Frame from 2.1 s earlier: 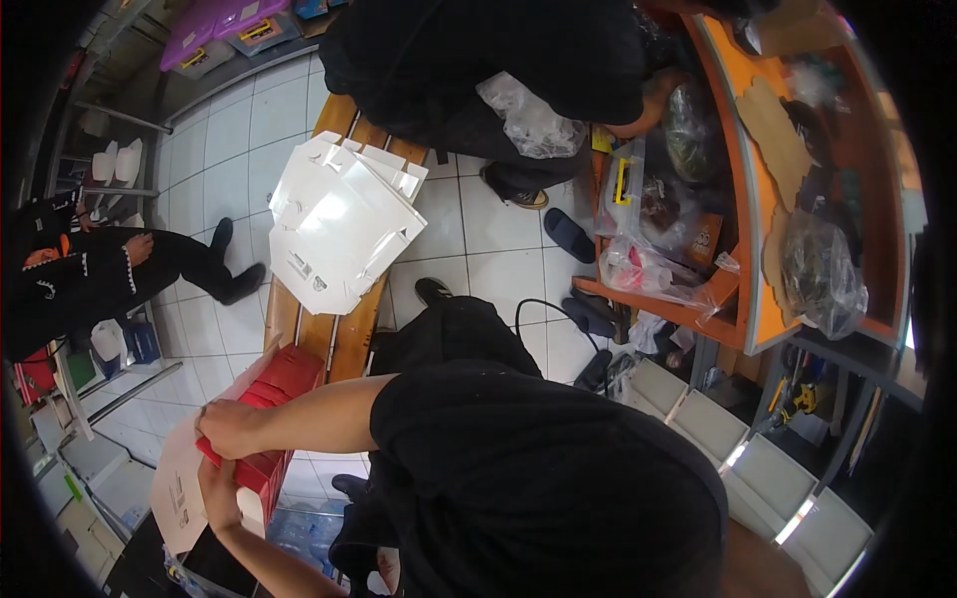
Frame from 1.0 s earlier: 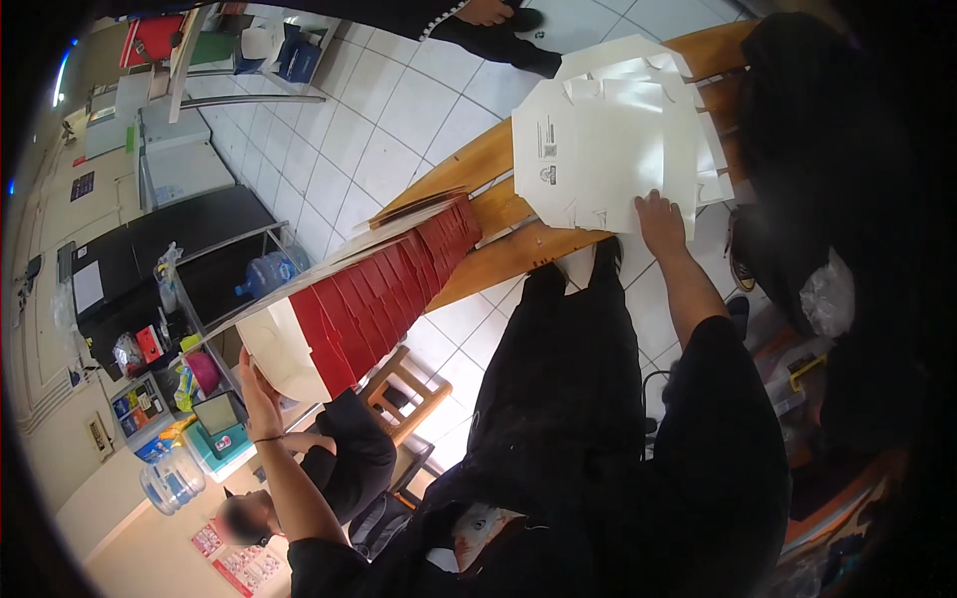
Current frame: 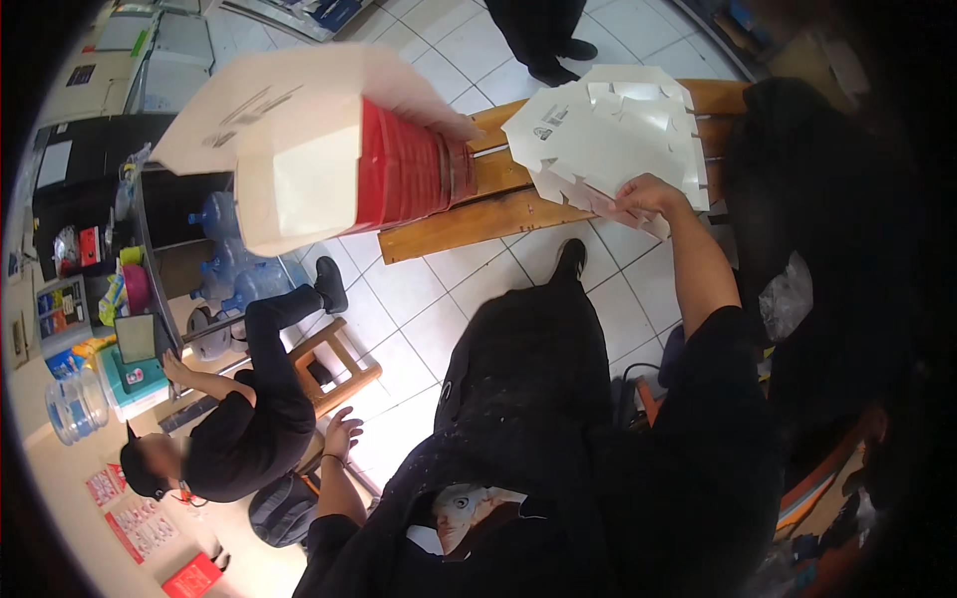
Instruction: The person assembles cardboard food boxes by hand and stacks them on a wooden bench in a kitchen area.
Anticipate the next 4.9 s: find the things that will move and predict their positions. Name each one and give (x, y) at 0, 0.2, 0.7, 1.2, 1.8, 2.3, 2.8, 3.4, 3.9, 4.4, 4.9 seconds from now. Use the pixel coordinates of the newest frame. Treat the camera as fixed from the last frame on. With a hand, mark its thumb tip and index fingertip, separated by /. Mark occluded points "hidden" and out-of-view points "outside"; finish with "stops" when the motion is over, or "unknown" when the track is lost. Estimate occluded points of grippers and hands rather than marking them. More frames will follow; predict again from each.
red and white cardboard food box: (591, 157) (581, 158) (576, 175) (602, 136) (571, 288) (528, 464) (490, 487) (572, 556) (593, 550) (612, 578) (607, 580)
left hand: (357, 418)/(353, 404) (359, 434)/(356, 421) (363, 449)/(359, 439) (415, 343)/(419, 322) (529, 277)/(545, 246) (499, 400)/(519, 416) (509, 420)/(517, 413) (577, 499)/(588, 495) (583, 486)/(598, 476) (594, 498)/(588, 488) (595, 513)/(590, 504)
right hand: (617, 207)/(625, 201) (615, 205)/(622, 205) (635, 181)/(631, 162) (601, 165)/(596, 146) (559, 355)/(549, 340) (520, 399)/(532, 367) (513, 447)/(508, 415) (564, 511)/(577, 490) (592, 521)/(596, 502) (575, 550)/(588, 548) (601, 542)/(607, 541)

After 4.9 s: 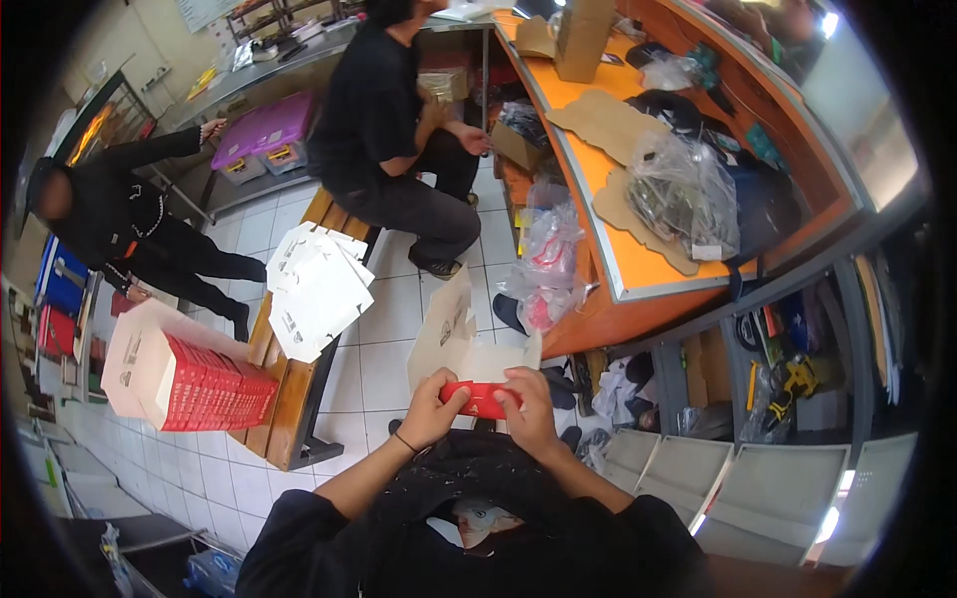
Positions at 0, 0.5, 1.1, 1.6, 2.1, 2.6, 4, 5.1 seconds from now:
red and white cardboard food box: (471, 366) (458, 362) (454, 377) (497, 414) (466, 362) (423, 247) (438, 270) (119, 371)
left hand: (466, 386)/(457, 390) (461, 391)/(451, 388) (395, 378)/(391, 368) (442, 412)/(442, 410) (459, 357)/(459, 340) (429, 278)/(427, 288) (440, 293)/(431, 299) (157, 393)/(154, 387)
right hand: (503, 389)/(510, 382) (510, 399)/(529, 356) (478, 428)/(467, 415) (496, 433)/(495, 438) (488, 372)/(480, 381) (449, 244)/(451, 230) (466, 296)/(468, 286) (166, 345)/(163, 333)

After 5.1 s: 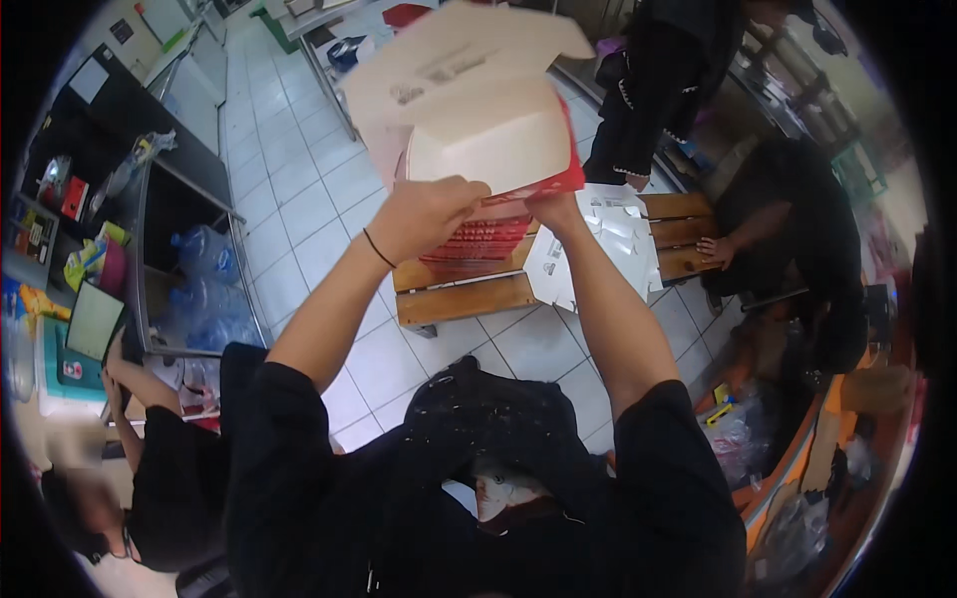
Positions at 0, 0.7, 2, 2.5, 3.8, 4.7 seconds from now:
red and white cardboard food box: (481, 135) (459, 175) (460, 167) stops
red and white cardboard food box: (598, 247) (598, 247) (572, 257) (577, 253) (523, 380) (561, 459)
left hand: (474, 205)/(478, 195) (499, 182)/(493, 174) (472, 538)/(453, 542) (437, 472)/(421, 468) (514, 358)/(534, 332) (564, 447)/(574, 438)
right hand: (524, 171)/(528, 154) (508, 207)/(509, 176) (576, 321)/(575, 291) (573, 284)/(577, 285) (516, 397)/(514, 384) (573, 474)/(564, 455)

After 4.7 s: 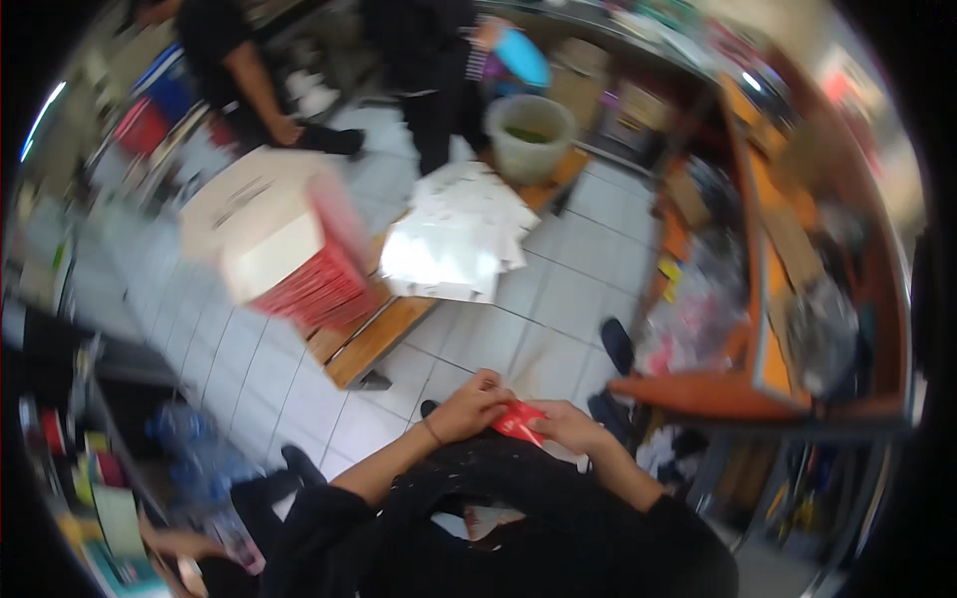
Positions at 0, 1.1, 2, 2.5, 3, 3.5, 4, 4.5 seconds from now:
red and white cardboard food box: (520, 416) (442, 397) (365, 408) (357, 410) (319, 418) (318, 440) (312, 466) (218, 394)
left hand: (502, 404)/(507, 391) (449, 404)/(442, 403) (342, 431)/(345, 429) (347, 409)/(343, 396) (320, 422)/(330, 429) (324, 438)/(334, 447) (324, 454)/(332, 466) (258, 463)/(248, 454)
right hand: (527, 422)/(510, 411) (478, 396)/(468, 378) (393, 393)/(399, 396) (359, 401)/(370, 405) (347, 382)/(344, 368) (347, 428)/(340, 418) (343, 448)/(330, 438) (298, 372)/(267, 353)

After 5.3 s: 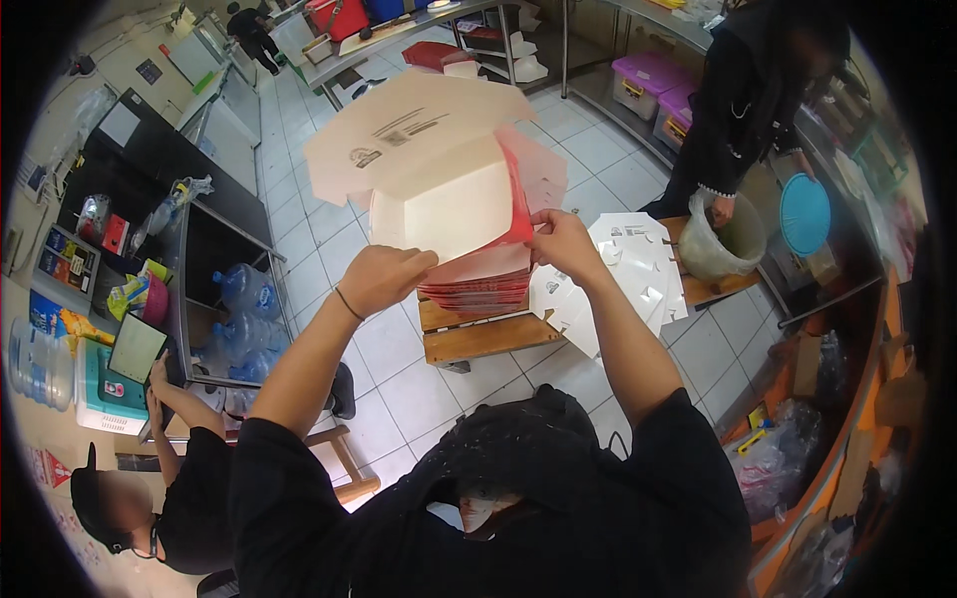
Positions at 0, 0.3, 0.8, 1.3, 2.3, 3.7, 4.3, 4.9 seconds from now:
red and white cardboard food box: (441, 194) (456, 199) (451, 223) (451, 222) (477, 224) (458, 206) stops
red and white cardboard food box: (616, 284) (616, 284) (616, 284) (616, 284) (614, 275) (473, 481) (459, 541) (468, 525)
left hand: (422, 270)/(425, 260) (437, 269)/(436, 262) (425, 271)/(432, 256) (445, 271)/(461, 257) (517, 191)/(497, 225) (455, 497)/(462, 475) (441, 529)/(439, 521) (459, 525)/(457, 516)
right hand: (529, 231)/(532, 223) (523, 233)/(527, 226) (528, 250)/(523, 226) (523, 247)/(519, 218) (558, 292)/(570, 275) (485, 491)/(476, 492) (472, 532)/(458, 527) (475, 541)/(478, 537)

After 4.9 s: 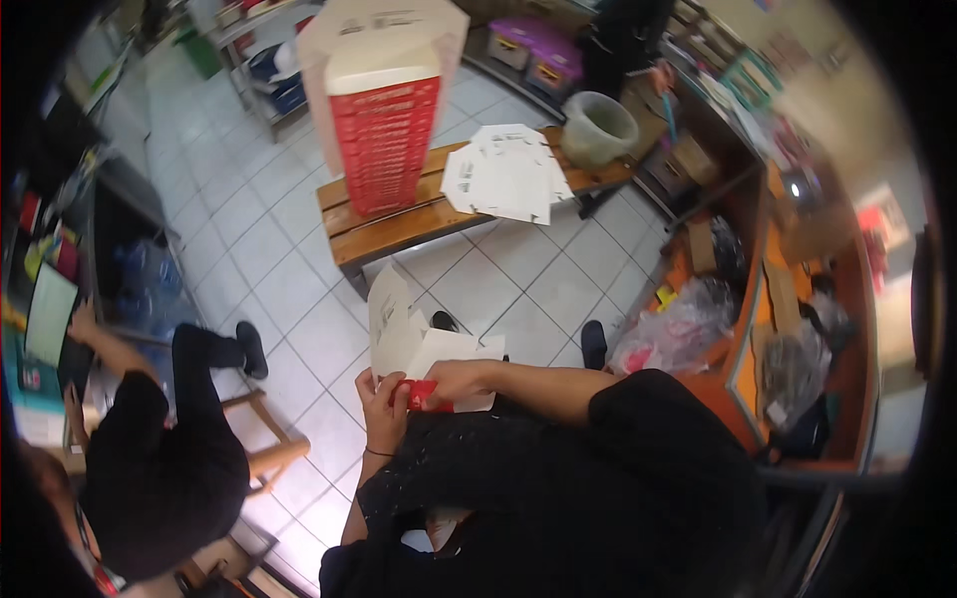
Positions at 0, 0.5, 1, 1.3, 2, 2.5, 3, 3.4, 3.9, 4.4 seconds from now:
red and white cardboard food box: (419, 366) (410, 353) (386, 348) (389, 347) (416, 323) (460, 360) (470, 363) (473, 366) (455, 361) (439, 356)
left hand: (407, 383)/(403, 375) (405, 371)/(399, 364) (372, 365)/(375, 373) (379, 363)/(382, 379) (341, 356)/(355, 348) (427, 364)/(415, 323) (410, 381)/(412, 381) (435, 357)/(428, 343) (436, 371)/(428, 377) (420, 358)/(420, 372)
right hand: (430, 400)/(431, 399) (446, 372)/(443, 370) (430, 362)/(437, 338) (424, 371)/(428, 352) (495, 323)/(492, 288) (467, 380)/(460, 379) (480, 379)/(475, 382) (465, 363)/(464, 371) (476, 363)/(476, 353) (457, 331)/(458, 315)

